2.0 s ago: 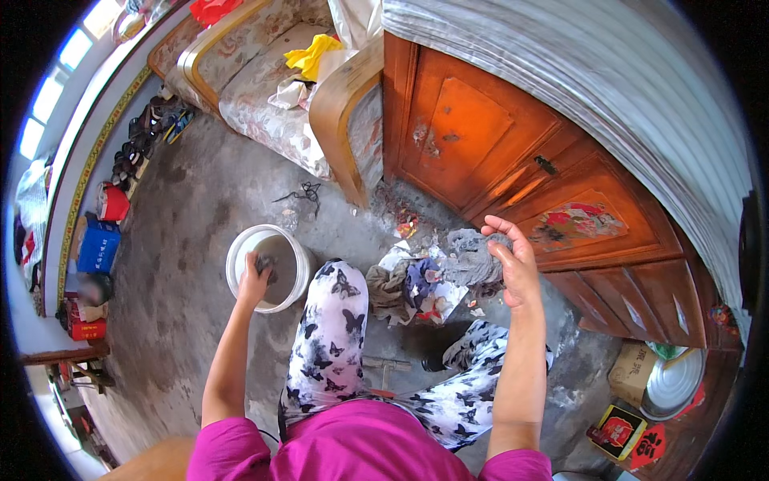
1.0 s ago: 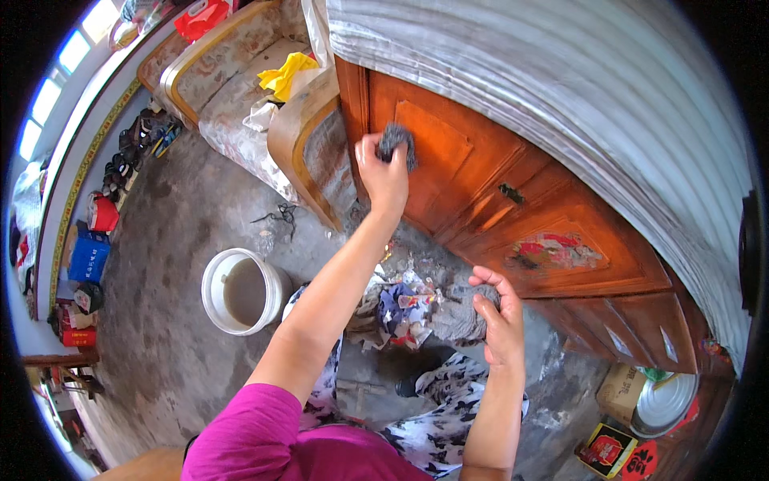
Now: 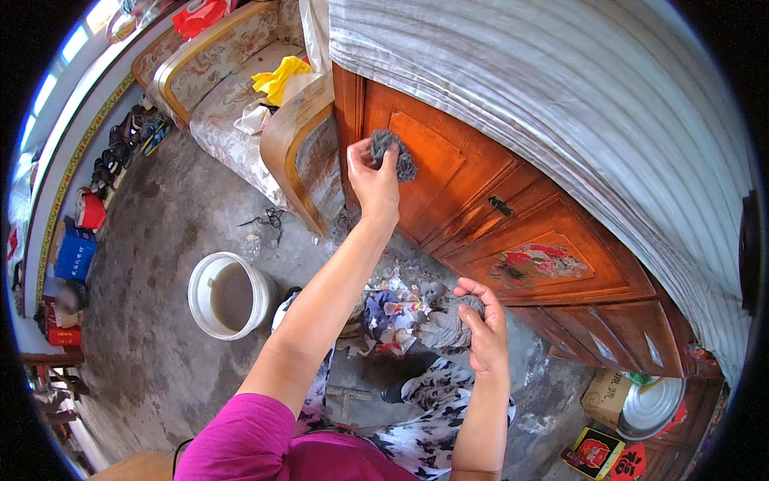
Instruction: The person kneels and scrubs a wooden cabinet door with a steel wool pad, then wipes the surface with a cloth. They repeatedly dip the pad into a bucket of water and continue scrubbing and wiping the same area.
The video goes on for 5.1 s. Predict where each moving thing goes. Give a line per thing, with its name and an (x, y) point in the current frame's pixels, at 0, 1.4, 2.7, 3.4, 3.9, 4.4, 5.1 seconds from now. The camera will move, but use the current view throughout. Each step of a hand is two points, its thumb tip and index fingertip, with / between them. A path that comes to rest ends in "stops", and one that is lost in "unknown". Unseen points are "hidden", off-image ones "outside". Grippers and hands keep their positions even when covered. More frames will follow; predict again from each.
steel wool pad: (394, 155) (391, 164) (395, 174) (395, 181) (414, 155) (407, 203) (409, 181)
grey cleaning cloth: (451, 321) (442, 320) (452, 300) (461, 298) (466, 305) (460, 303) (458, 297)
left hand: (392, 144)/(379, 145) (391, 148)/(374, 149) (391, 156)/(385, 160) (392, 164)/(386, 169) (421, 144)/(408, 143) (403, 186)/(398, 192) (408, 170)/(399, 173)
right hand: (458, 308)/(462, 282) (447, 307)/(449, 281) (483, 289)/(485, 264) (492, 292)/(493, 267) (494, 296)/(497, 271) (490, 297)/(493, 269) (487, 292)/(489, 264)

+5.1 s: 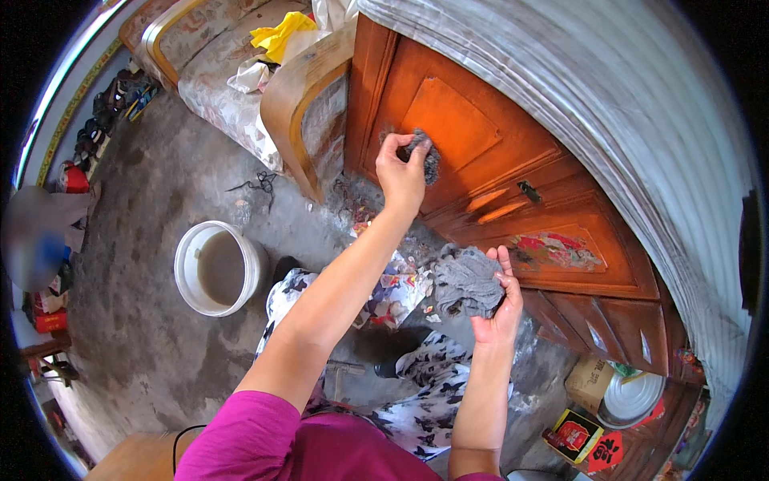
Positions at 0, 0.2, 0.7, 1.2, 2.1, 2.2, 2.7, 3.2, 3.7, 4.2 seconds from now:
steel wool pad: (422, 156) (424, 164) (409, 172) (410, 169) (427, 166) (413, 167) (417, 174) (423, 161) (429, 147) (466, 157)
grey cleaning cloth: (466, 281) (467, 286) (481, 272) (484, 273) (480, 280) (480, 274) (477, 274) (473, 270) (477, 277) (479, 282)
left hand: (423, 146)/(412, 148) (427, 147)/(417, 151) (408, 157)/(400, 160) (409, 151)/(402, 156) (426, 150)/(415, 151) (414, 152)/(406, 155) (419, 156)/(411, 159) (424, 150)/(414, 153) (432, 136)/(421, 134) (470, 160)/(468, 146)
right hand: (497, 279)/(499, 250) (501, 279)/(500, 251) (509, 263)/(496, 243) (519, 268)/(504, 246) (513, 271)/(500, 249) (511, 270)/(498, 249) (510, 268)/(494, 247) (503, 262)/(490, 241) (507, 266)/(495, 246) (508, 271)/(497, 257)

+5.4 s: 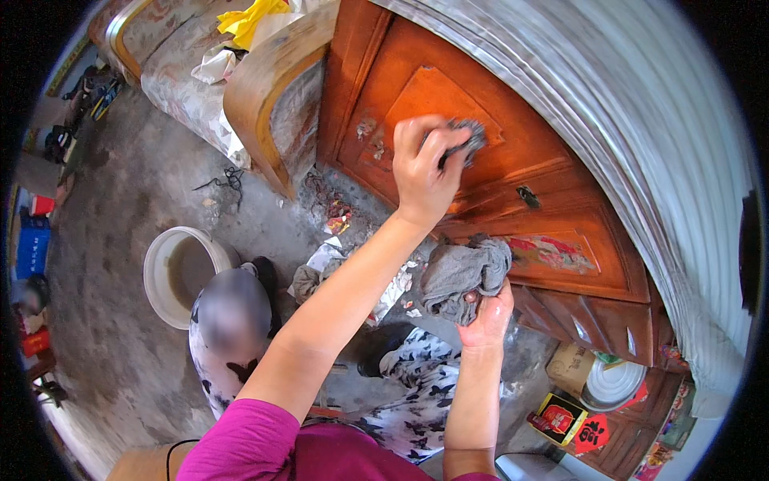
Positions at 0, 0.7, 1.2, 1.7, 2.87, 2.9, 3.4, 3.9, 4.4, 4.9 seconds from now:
steel wool pad: (464, 141) (419, 149) (392, 165) (383, 150) (391, 123) (380, 134) (387, 125) (366, 148) (379, 147) (391, 139)
grey cleaning cloth: (464, 277) (453, 269) (449, 266) (445, 263) (445, 268) stops
left hand: (458, 146)/(460, 135) (422, 146)/(411, 141) (390, 156)/(380, 155) (382, 148)/(373, 143) (386, 126)/(378, 117) (380, 131)/(372, 124) (390, 120)/(381, 116) (358, 131)/(350, 133) (376, 132)/(366, 132) (392, 126)/(382, 127)
right hand: (496, 268)/(483, 254) (484, 264)/(470, 248) (482, 259)/(467, 242) (477, 256)/(462, 238) (476, 259)/(459, 245) (476, 259)/(459, 244) (475, 261)/(459, 247) (469, 257)/(451, 242) (472, 261)/(454, 247) (473, 263)/(455, 249)

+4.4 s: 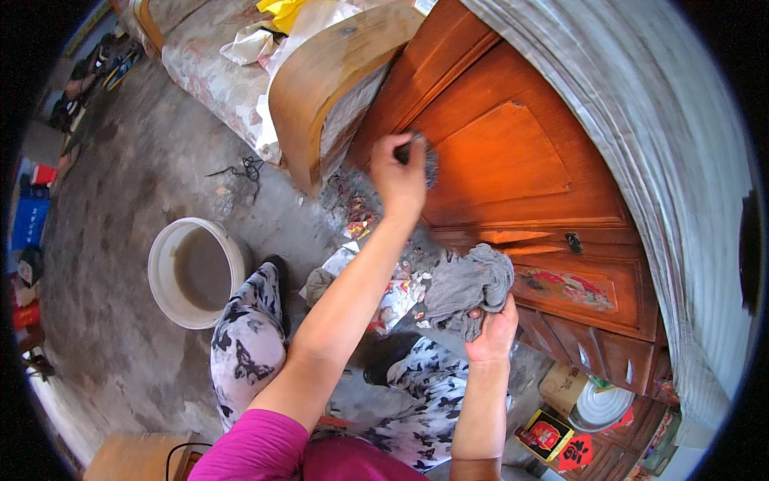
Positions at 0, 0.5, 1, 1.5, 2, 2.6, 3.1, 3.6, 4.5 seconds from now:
steel wool pad: (419, 159) (434, 153) (424, 132) (474, 118) (480, 94) (418, 160) (422, 173) (437, 169) (410, 189)
left hand: (418, 142)/(408, 141) (437, 139)/(426, 139) (428, 127)/(422, 124) (474, 113)/(472, 105) (478, 98)/(479, 89) (418, 152)/(412, 148) (423, 160)/(415, 158) (439, 155)/(429, 155) (409, 172)/(404, 174)

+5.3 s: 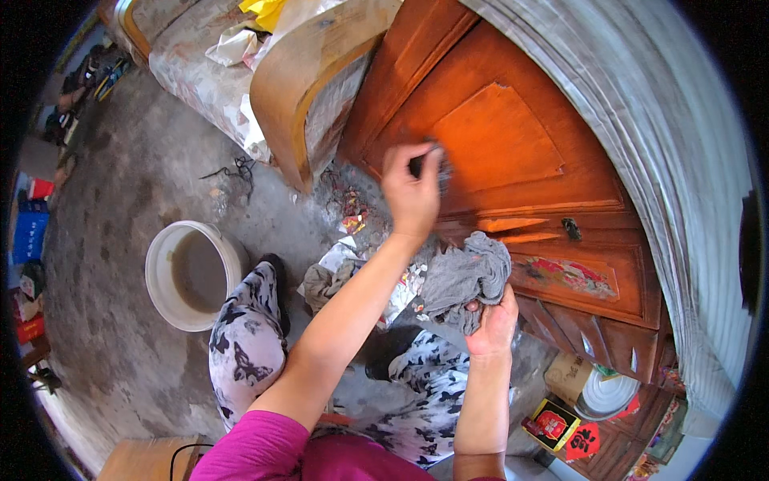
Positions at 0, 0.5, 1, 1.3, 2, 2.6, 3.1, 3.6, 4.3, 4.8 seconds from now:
steel wool pad: (433, 167) (449, 170) (434, 148) (395, 165) (382, 163) (390, 157) (402, 155) (419, 150) (401, 149) (440, 92)
left hand: (438, 152)/(430, 151) (453, 152)/(444, 152) (435, 139)/(425, 137) (390, 146)/(383, 148) (379, 146)/(373, 147) (385, 137)/(376, 140) (400, 136)/(392, 139) (421, 131)/(409, 132) (402, 129)/(393, 133) (445, 95)/(439, 81)

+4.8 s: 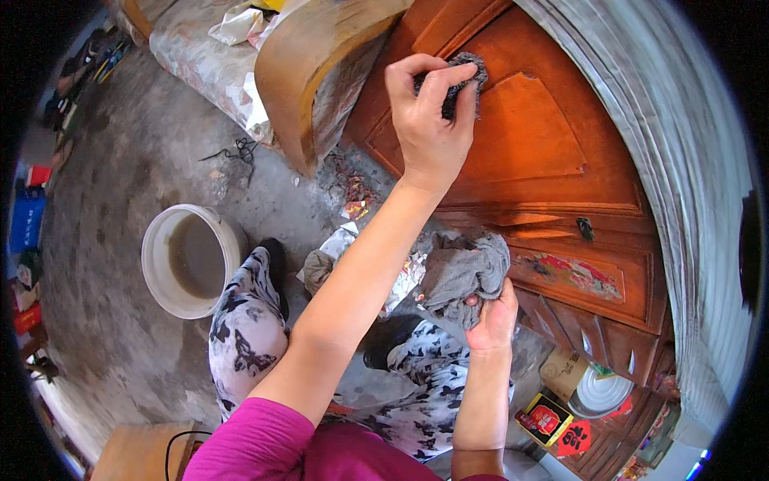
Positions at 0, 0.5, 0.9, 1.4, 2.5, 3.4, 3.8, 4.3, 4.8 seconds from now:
steel wool pad: (460, 82) (423, 127) (394, 150) (385, 164) (378, 156) (401, 172) (403, 173) (409, 176) (428, 176)
left hand: (465, 85)/(461, 70) (423, 116)/(414, 113) (391, 135)/(382, 134) (379, 143)/(374, 145) (369, 137)/(366, 139) (391, 154)/(385, 156) (394, 154)/(391, 157) (396, 154)/(393, 156) (413, 156)/(407, 158)

